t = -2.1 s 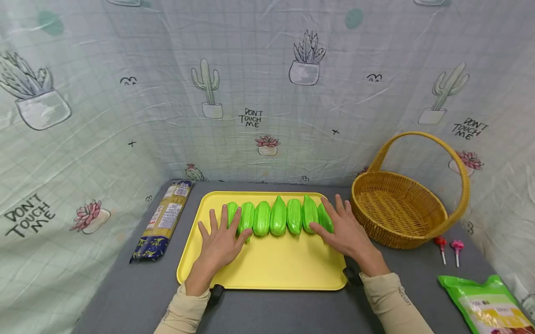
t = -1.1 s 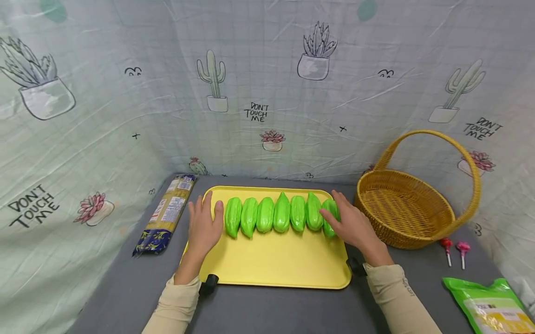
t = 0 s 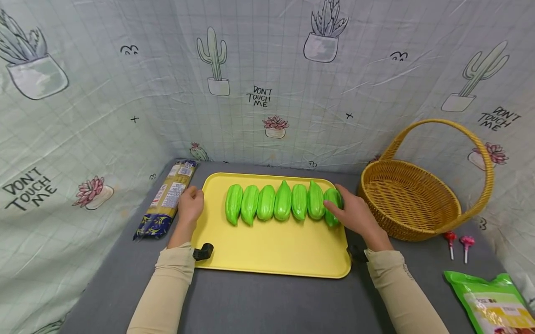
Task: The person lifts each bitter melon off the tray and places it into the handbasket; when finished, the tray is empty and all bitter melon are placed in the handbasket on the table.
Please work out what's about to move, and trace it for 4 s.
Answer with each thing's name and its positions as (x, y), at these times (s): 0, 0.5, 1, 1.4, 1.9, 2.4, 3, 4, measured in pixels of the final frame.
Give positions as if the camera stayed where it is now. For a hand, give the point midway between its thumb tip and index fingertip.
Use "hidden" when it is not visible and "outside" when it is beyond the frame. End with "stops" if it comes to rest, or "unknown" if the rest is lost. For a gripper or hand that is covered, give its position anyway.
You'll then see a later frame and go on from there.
green bitter melon: (332, 207) (331, 208) (331, 208) (331, 207) (332, 202) (344, 191) (374, 183) (400, 191)
right hand: (329, 193) (328, 200) (328, 200) (328, 200) (331, 194) (345, 183) (378, 175) (405, 183)

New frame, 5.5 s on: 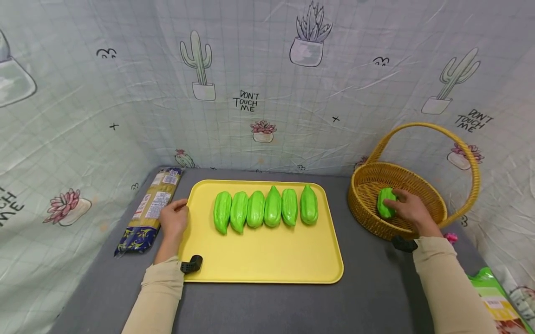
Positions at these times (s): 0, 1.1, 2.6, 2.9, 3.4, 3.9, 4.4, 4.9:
right hand: (389, 194) (390, 168) (315, 185) (308, 191) (304, 196) stops

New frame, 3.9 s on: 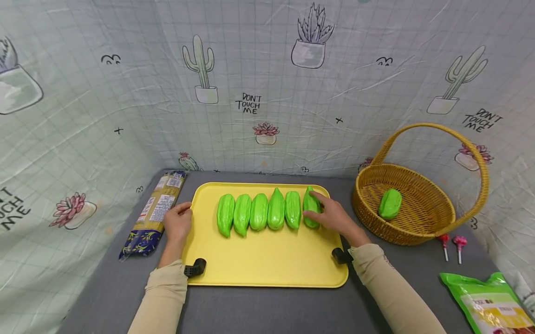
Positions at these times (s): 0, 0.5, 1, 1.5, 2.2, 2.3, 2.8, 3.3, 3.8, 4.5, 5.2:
green bitter melon: (311, 209) (312, 208) (313, 208) (314, 202) (320, 193) (323, 191) (342, 183) (361, 181) (374, 185) (377, 194) (381, 197)
right hand: (306, 202) (306, 202) (308, 202) (309, 197) (318, 187) (321, 185) (343, 177) (364, 175) (376, 178) (376, 187) (378, 189)

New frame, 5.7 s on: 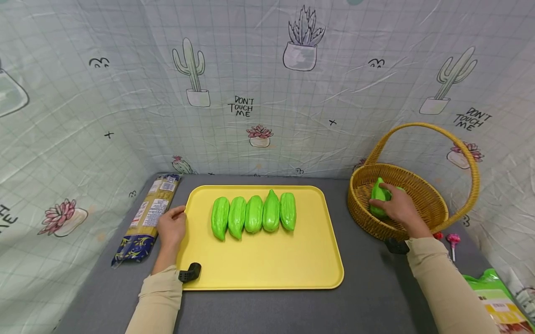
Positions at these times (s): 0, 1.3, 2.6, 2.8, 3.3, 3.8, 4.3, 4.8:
right hand: (374, 192) (380, 195) (369, 172) (361, 174) (340, 177) (314, 188) (295, 195) (283, 198)

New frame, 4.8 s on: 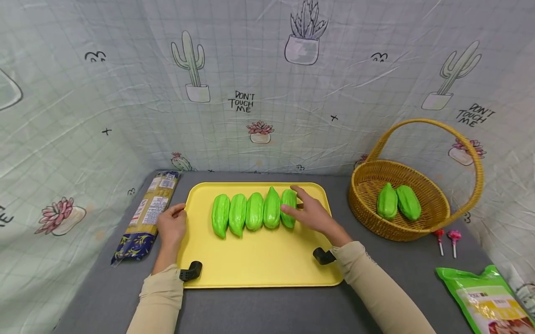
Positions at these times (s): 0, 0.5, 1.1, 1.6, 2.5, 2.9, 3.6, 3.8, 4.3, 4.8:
green bitter melon: (288, 209) (288, 209) (288, 209) (288, 209) (291, 204) (296, 200) (311, 192) (316, 188) (324, 184) (338, 180)
right hand: (285, 196) (283, 202) (283, 204) (283, 204) (287, 199) (291, 197) (309, 185) (314, 183) (324, 179) (340, 174)

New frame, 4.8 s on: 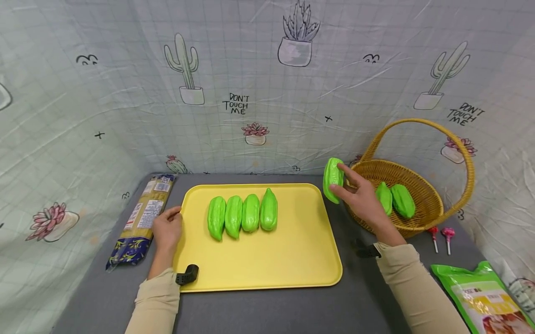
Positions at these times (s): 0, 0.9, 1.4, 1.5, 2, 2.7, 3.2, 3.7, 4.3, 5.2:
green bitter melon: (333, 180) (359, 182) (364, 185) (364, 186) (365, 189) (365, 192) (367, 195) (366, 196) stops
right hand: (334, 174) (361, 175) (365, 177) (365, 177) (364, 181) (363, 186) (366, 188) (365, 190) (366, 189) (369, 175)

